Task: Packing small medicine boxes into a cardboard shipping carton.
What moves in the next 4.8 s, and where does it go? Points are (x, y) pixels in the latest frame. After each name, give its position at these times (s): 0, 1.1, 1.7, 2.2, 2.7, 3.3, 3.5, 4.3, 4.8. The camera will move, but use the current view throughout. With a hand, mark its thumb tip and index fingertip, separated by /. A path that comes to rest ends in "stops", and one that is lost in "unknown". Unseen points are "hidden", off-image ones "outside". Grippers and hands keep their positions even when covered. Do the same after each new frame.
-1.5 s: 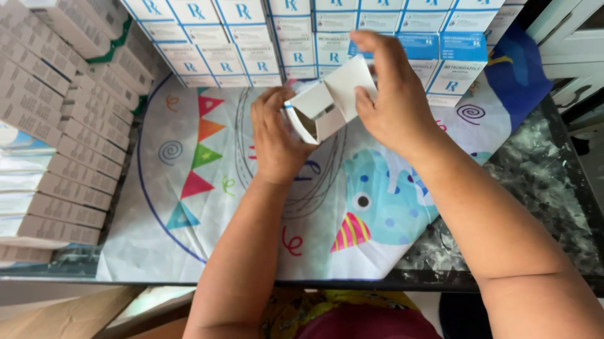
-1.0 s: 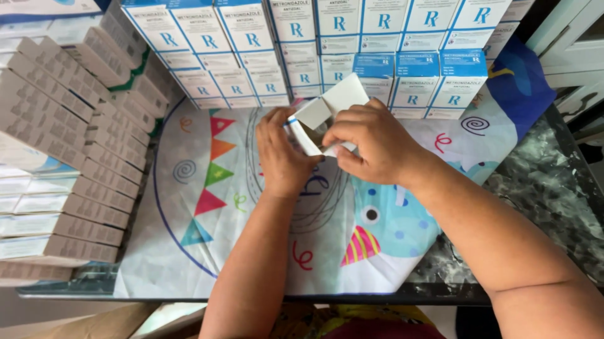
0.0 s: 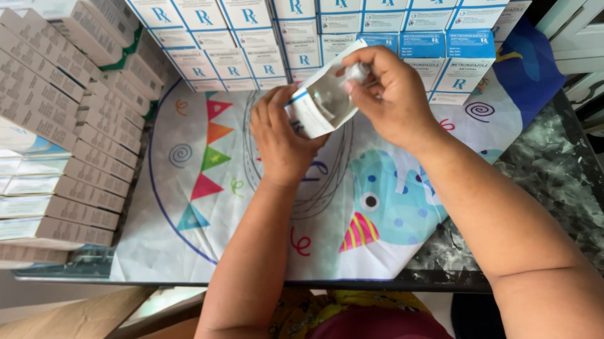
blue and white medicine box: (316, 108) (308, 108) (308, 109) (309, 108) (301, 101) (312, 101) (328, 102) (341, 132) (335, 128)
clear plastic medicine bottle: (338, 91) (340, 80) (342, 81) (341, 79) (328, 74) (313, 94) (337, 91) hidden hidden
left hand: (327, 125)/(291, 88) (328, 122)/(284, 86) (328, 122)/(285, 86) (327, 121)/(284, 86) (319, 117)/(272, 82) (335, 123)/(279, 93) (340, 131)/(293, 98) (340, 139)/(309, 109) (334, 134)/(300, 103)
right hand: (344, 90)/(344, 72) (377, 54)/(378, 34) (377, 54)/(380, 34) (377, 54)/(381, 35) (358, 74)/(371, 50) (326, 123)/(321, 94) (336, 113)/(338, 71) (359, 73)/(352, 58) (343, 134)/(343, 122)

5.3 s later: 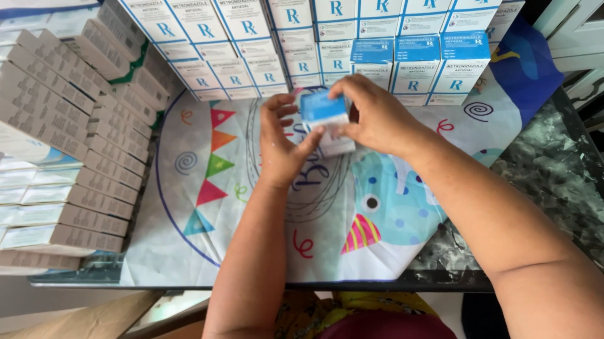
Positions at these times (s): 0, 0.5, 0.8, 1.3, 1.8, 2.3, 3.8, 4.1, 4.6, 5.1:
blue and white medicine box: (327, 121) (322, 76) (325, 76) (332, 73) (357, 74) (344, 72) stops
blue and white medicine box: hidden hidden hidden hidden hidden hidden (131, 238) (273, 132) (313, 124) (310, 134)
left hand: (322, 129)/(285, 100) (326, 144)/(310, 104) (321, 140)/(307, 98) (327, 143)/(310, 95) (337, 120)/(326, 90) (316, 203)/(312, 161) (166, 275)/(97, 199) (265, 169)/(257, 107) (307, 152)/(295, 107) (308, 161)/(292, 110)
right hand: (335, 143)/(331, 103) (329, 138)/(320, 120) (335, 151)/(323, 132) (335, 138)/(324, 115) (330, 143)/(328, 122) (333, 168)/(316, 147) (137, 253)/(81, 190) (293, 162)/(277, 98) (325, 146)/(313, 103) (327, 147)/(307, 107)

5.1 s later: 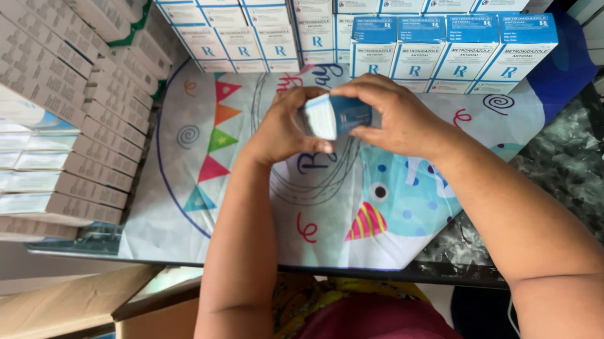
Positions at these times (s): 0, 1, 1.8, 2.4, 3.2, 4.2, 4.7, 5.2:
blue and white medicine box: (335, 117) (318, 119) (317, 112) (316, 114) (323, 113) (314, 106) stops
left hand: (330, 145)/(316, 90) (336, 153)/(315, 85) (332, 146)/(303, 83) (340, 139)/(307, 84) (334, 140)/(309, 82) (327, 125)/(306, 72) (327, 124)/(304, 73) (323, 123)/(303, 78)
right hand: (352, 132)/(337, 88) (354, 132)/(346, 123) (362, 110)/(388, 122) (351, 121)/(345, 114) (336, 129)/(325, 103) (389, 75)/(382, 58) (387, 75)/(380, 60) (349, 102)/(365, 80)

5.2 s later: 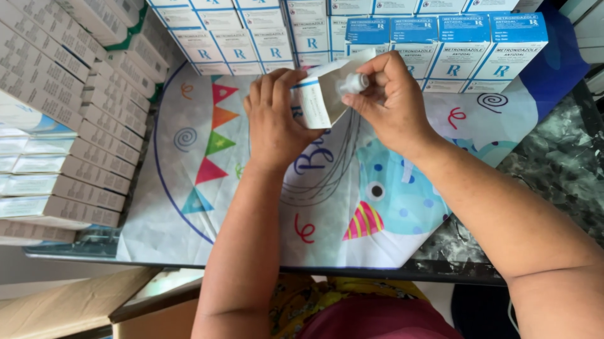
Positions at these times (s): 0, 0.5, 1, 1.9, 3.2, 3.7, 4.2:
blue and white medicine box: (315, 100) (325, 99) (321, 127) (315, 129) (316, 51) (315, 63) (315, 63)
clear plastic medicine bottle: (345, 87) (329, 97) hidden hidden hidden hidden hidden
left hand: (321, 119)/(301, 72) (346, 122)/(295, 82) (305, 114)/(299, 95) (288, 111)/(299, 93) (264, 78)/(262, 78) (272, 71)/(265, 65) (15, 294)/outside
right hand: (347, 97)/(362, 74) (334, 116)/(351, 68) (348, 89)/(357, 57) (335, 136)/(335, 126) (327, 70)/(315, 42) (287, 132)/(285, 112) outside

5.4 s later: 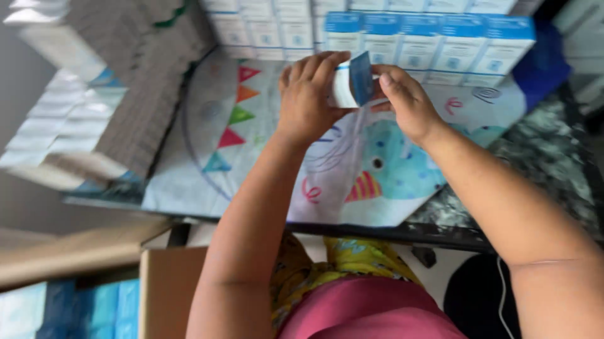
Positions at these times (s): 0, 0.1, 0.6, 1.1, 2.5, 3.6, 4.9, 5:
blue and white medicine box: (349, 82) (364, 80) (371, 97) (353, 89) (344, 72) (340, 70) (337, 92) (337, 93)
clear plastic medicine bottle: hidden hidden hidden hidden (394, 64) (385, 86) (383, 96) (382, 97)
left hand: (354, 109)/(346, 54) (365, 102)/(362, 55) (363, 114)/(375, 77) (352, 102)/(346, 60) (352, 96)/(324, 51) (341, 88)/(320, 55) (351, 90)/(311, 48) (350, 90)/(314, 48)
right hand: (384, 80)/(373, 68) (397, 87)/(395, 68) (382, 100)/(395, 60) (385, 101)/(378, 83) (423, 56)/(424, 43) (388, 100)/(383, 97) (391, 78)/(377, 83) (390, 79)/(378, 84)

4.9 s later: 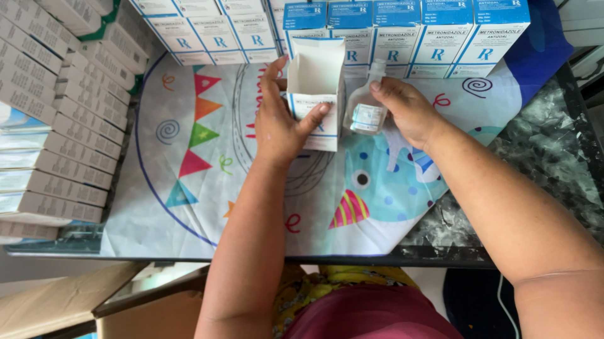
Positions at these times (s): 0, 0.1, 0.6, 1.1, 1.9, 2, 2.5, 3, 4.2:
blue and white medicine box: (314, 111) (314, 113) (325, 94) (328, 106) (339, 106) (334, 103) (329, 99) (337, 98) (270, 78)
clear plastic medicine bottle: (367, 105) (366, 106) (380, 93) (358, 105) (343, 98) (341, 97) hidden hidden hidden
left hand: (331, 107)/(280, 61) (329, 108)/(282, 61) (348, 132)/(303, 76) (361, 140)/(334, 88) (354, 131)/(320, 85) (350, 129)/(311, 80) (326, 103)/(319, 78) (311, 97)/(319, 72) (273, 88)/(246, 67)
right hand: (375, 85)/(360, 91) (374, 86)/(361, 91) (420, 70)/(393, 68) (363, 120)/(388, 89) (348, 128)/(349, 100) (343, 132)/(345, 105) (352, 122)/(353, 83) (360, 117)/(355, 109) (357, 128)/(355, 78)

